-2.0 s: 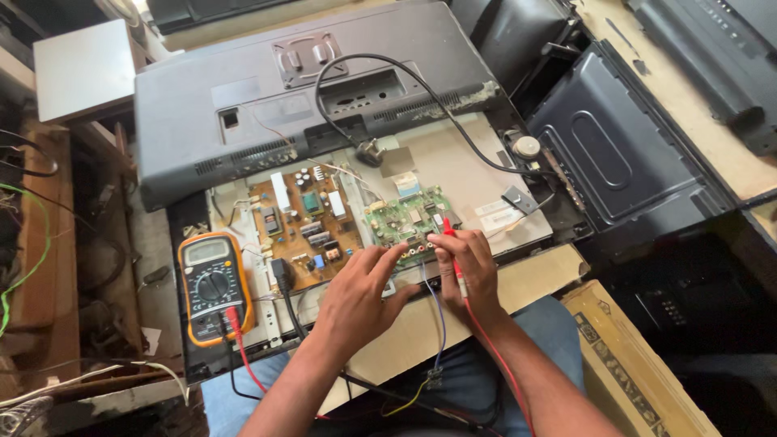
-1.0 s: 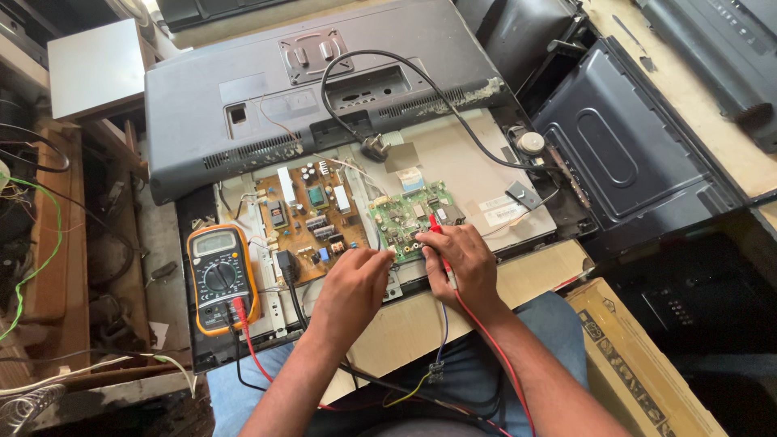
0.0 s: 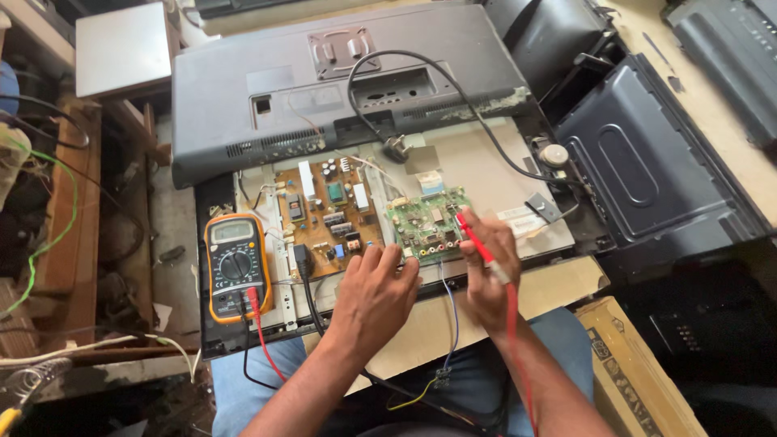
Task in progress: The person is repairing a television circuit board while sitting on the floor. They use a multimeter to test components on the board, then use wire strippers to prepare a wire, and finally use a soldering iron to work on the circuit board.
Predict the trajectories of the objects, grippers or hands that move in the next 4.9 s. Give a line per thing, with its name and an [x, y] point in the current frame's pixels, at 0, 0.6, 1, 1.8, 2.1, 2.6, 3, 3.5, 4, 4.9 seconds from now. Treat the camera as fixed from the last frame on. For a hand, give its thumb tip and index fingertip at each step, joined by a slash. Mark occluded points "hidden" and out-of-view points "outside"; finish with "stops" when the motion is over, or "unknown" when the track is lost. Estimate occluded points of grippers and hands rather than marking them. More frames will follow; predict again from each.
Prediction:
red multimeter probe: [482, 249] [448, 220] [443, 222] [440, 219] [440, 219] [471, 268] [465, 280] [463, 282] [478, 277] [455, 391]
left hand: [416, 282]/[408, 271] [431, 292]/[412, 250] [425, 288]/[409, 247] [429, 287]/[411, 247] [429, 289]/[410, 248] [430, 294]/[413, 251] [431, 297]/[415, 254] [433, 299]/[415, 256] [430, 291]/[409, 259] outside
right hand: [465, 238]/[465, 211] [429, 225]/[442, 213] [424, 225]/[438, 215] [422, 222]/[434, 212] [421, 223]/[433, 213] [443, 260]/[459, 249] [439, 270]/[454, 267] [438, 272]/[454, 267] [452, 267]/[463, 263] [423, 425]/[425, 415]

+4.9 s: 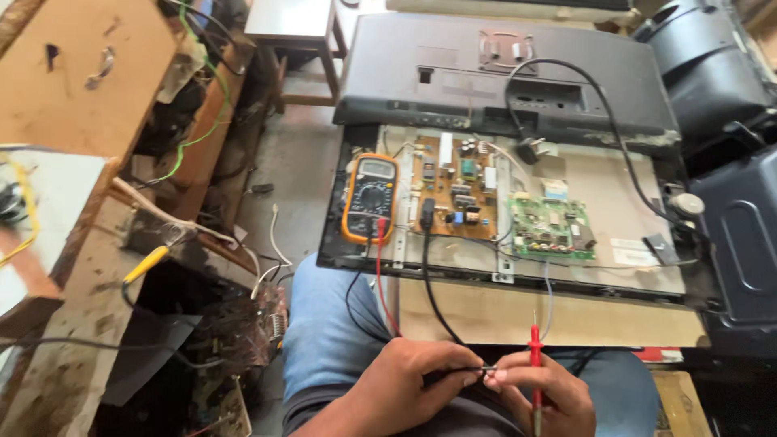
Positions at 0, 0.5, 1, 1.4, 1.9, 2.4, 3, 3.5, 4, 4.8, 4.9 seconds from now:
red multimeter probe: [535, 362] outside hidden hidden hidden hidden hidden hidden hidden hidden hidden
small circuit module with yellow and blue wires: [507, 364] [507, 364] [507, 364] [487, 351] [483, 371] [482, 373] [482, 355] [456, 347] [458, 327] [472, 349] [472, 349]
left hand: [469, 383]/[476, 366] [256, 379]/[249, 363] [456, 402]/[461, 391] [454, 381]/[469, 361] [477, 392]/[484, 377] [480, 340]/[471, 313] [474, 341]/[458, 327] [449, 306]/[436, 295] [416, 264]/[407, 246] [371, 237]/[363, 214] [377, 239]/[371, 219]
right hand: [493, 380]/[502, 370] [610, 426]/[615, 400] outside outside [499, 394]/[497, 353] [483, 390]/[481, 371] [485, 374]/[481, 346] [479, 374]/[484, 333] [505, 356]/[507, 332] [537, 337]/[535, 316] [577, 316]/[578, 297]

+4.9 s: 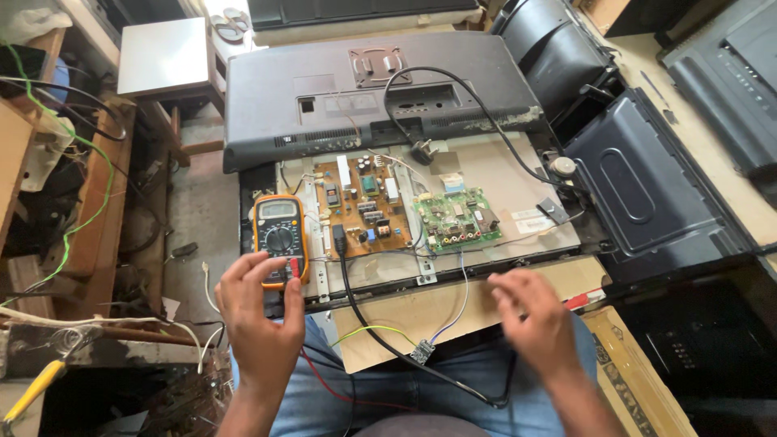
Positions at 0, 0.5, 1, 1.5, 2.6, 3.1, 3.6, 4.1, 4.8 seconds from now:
thin black wire with white connector: [418, 246] [418, 246] [419, 249] [428, 253] stops
left hand: [294, 282]/[281, 265] [382, 299]/[392, 272] [421, 260]/[412, 253] [419, 244]/[417, 246] [418, 244]/[418, 247] [420, 243]/[411, 245] [424, 234]/[415, 236] [432, 240]/[426, 242] [434, 241]/[427, 248]
right hand: [499, 294]/[494, 277] [448, 285]/[445, 272] [455, 275]/[451, 263] [454, 251]/[453, 233] [456, 253]/[455, 240] [456, 253]/[457, 242] [463, 249]/[464, 236] stops

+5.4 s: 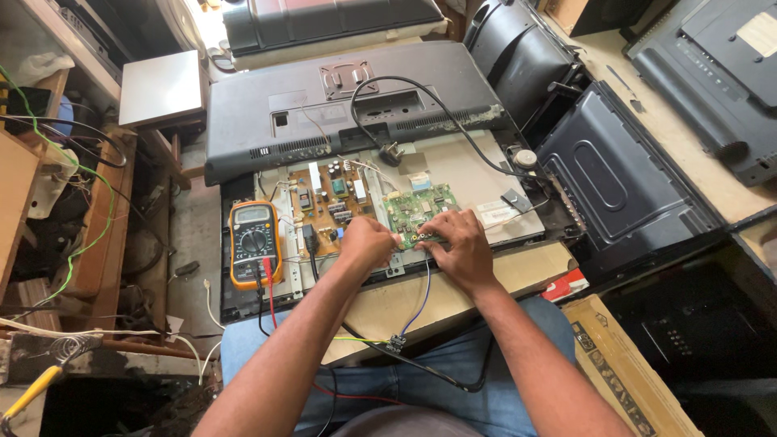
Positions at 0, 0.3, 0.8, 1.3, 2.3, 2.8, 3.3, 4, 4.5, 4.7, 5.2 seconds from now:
left hand: [400, 235]/[394, 243] [397, 236]/[394, 242] [399, 236]/[390, 242] [398, 239]/[392, 247] [388, 236]/[393, 236] [391, 234]/[389, 231] [399, 235]/[380, 225] [390, 226]/[396, 227] [402, 230]/[396, 236] [404, 232]/[393, 237] [405, 233]/[400, 245]
right hand: [418, 243]/[423, 231] [416, 243]/[422, 230] [417, 245]/[421, 231] [419, 237]/[423, 222] [422, 233]/[432, 216] [421, 231]/[431, 216] [421, 233]/[430, 218] [422, 237]/[428, 222] stops

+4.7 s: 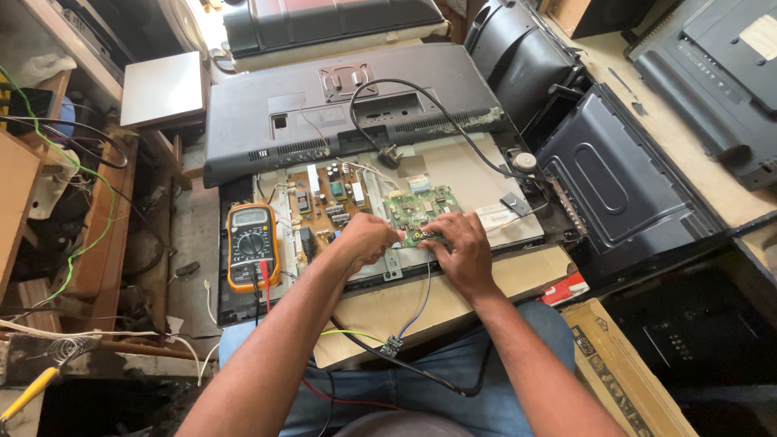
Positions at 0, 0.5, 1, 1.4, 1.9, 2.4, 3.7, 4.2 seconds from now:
right hand: [421, 243]/[427, 229] [422, 244]/[428, 229] [423, 243]/[428, 228] [425, 240]/[428, 224] [435, 239]/[430, 213] [437, 243]/[426, 222] stops

